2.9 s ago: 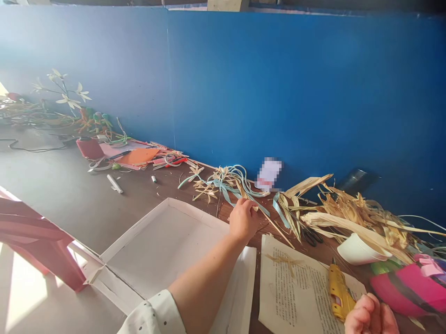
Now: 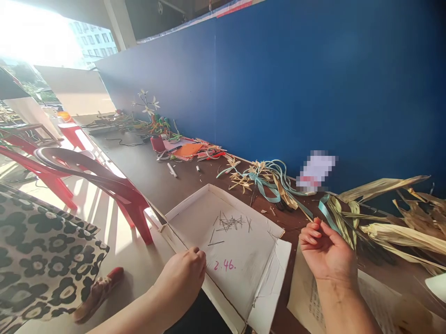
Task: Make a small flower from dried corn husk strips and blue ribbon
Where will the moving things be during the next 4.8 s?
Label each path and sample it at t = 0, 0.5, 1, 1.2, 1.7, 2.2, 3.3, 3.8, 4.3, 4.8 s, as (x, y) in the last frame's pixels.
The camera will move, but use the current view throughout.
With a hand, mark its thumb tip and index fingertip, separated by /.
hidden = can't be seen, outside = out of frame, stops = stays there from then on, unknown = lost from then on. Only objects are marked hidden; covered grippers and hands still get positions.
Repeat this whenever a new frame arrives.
white cardboard box lid: (223, 249) (222, 250) (228, 242) (221, 246) (226, 233) (227, 228) (224, 226) stops
bunch of thin short sticks: (231, 224) (231, 224) (223, 230) (222, 240) (225, 227) (226, 225) stops
left hand: (198, 265)/(199, 274) (194, 268)/(200, 275) (196, 265)/(199, 272) (197, 265)/(199, 270) (210, 251)/(212, 252) (214, 226)/(213, 230) (178, 233)/(193, 231) (188, 226)/(197, 220) (206, 233)/(206, 241) (184, 205)/(178, 197)
right hand: (320, 225)/(318, 220) (321, 222)/(320, 219) (189, 304)/(191, 290) (192, 285)/(195, 268) (203, 254)/(200, 250) (209, 244)/(197, 242) unknown

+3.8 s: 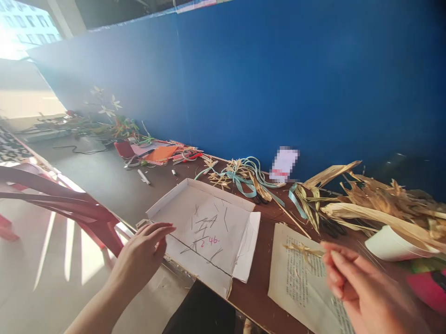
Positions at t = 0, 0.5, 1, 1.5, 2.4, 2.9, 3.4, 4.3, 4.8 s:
white cardboard box lid: (202, 230) (202, 230) (201, 230) (197, 231) (193, 218) (190, 214) (194, 212) (194, 212) (200, 227)
bunch of thin short sticks: (205, 228) (205, 228) (204, 227) (197, 224) (195, 209) (201, 203) (205, 203) (213, 203) (217, 204)
left hand: (164, 237)/(175, 228) (185, 241)/(187, 248) (160, 214)/(153, 207) (147, 202)/(144, 209) (151, 181)/(152, 180) (153, 180)/(153, 179) (153, 182)/(156, 179) (151, 175)/(148, 179) (130, 206)/(128, 201)
right hand: (333, 253)/(324, 245) (290, 224)/(288, 220) (247, 237)/(257, 222) (243, 238)/(241, 227) (239, 227)/(236, 225) (239, 225)/(235, 226) (239, 223)/(236, 225) (244, 226)/(239, 226) (248, 235)/(246, 223)

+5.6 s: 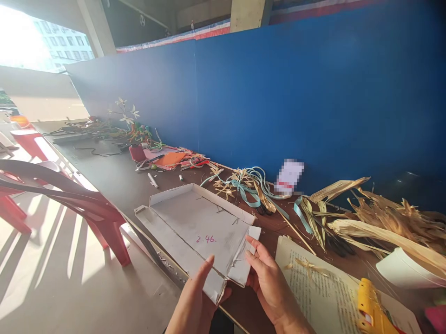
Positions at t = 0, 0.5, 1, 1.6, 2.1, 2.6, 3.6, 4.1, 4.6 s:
white cardboard box lid: (199, 234) (200, 231) (203, 211) (224, 196) (236, 186) (274, 164) (349, 175) (320, 159) (291, 146)
bunch of thin short sticks: (222, 212) (222, 210) (233, 200) (257, 205) hidden hidden hidden hidden (257, 221)
left hand: (215, 256)/(217, 250) (209, 258)/(206, 249) (223, 248)/(220, 245) (240, 233)/(242, 241) (248, 237)/(251, 242) (269, 240)/(270, 231) (253, 253)/(264, 216) (242, 245)/(253, 214) (234, 235)/(243, 210)
right hand: (248, 249)/(245, 235) (254, 208)/(253, 205) (266, 207)/(259, 203) (266, 205)/(262, 207) (272, 208)/(266, 206) (273, 208)/(271, 211) unknown

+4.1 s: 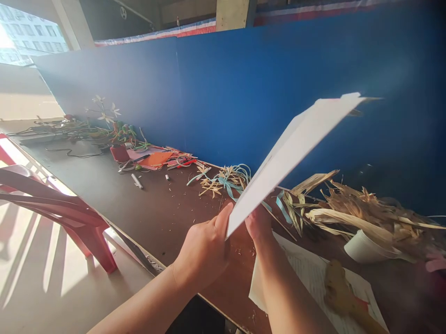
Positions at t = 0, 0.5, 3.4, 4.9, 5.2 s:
white cardboard box lid: (293, 153) (270, 142) (188, 249) stops
left hand: (223, 236)/(233, 207) (216, 228)/(224, 203) unknown

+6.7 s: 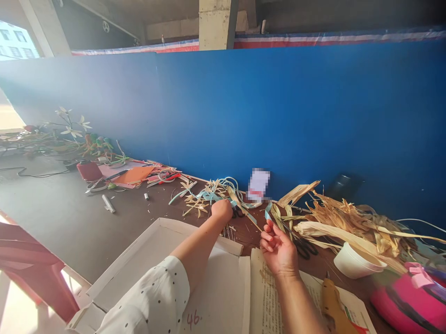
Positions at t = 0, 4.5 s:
left hand: (230, 209)/(227, 209) (228, 229)/(233, 233)

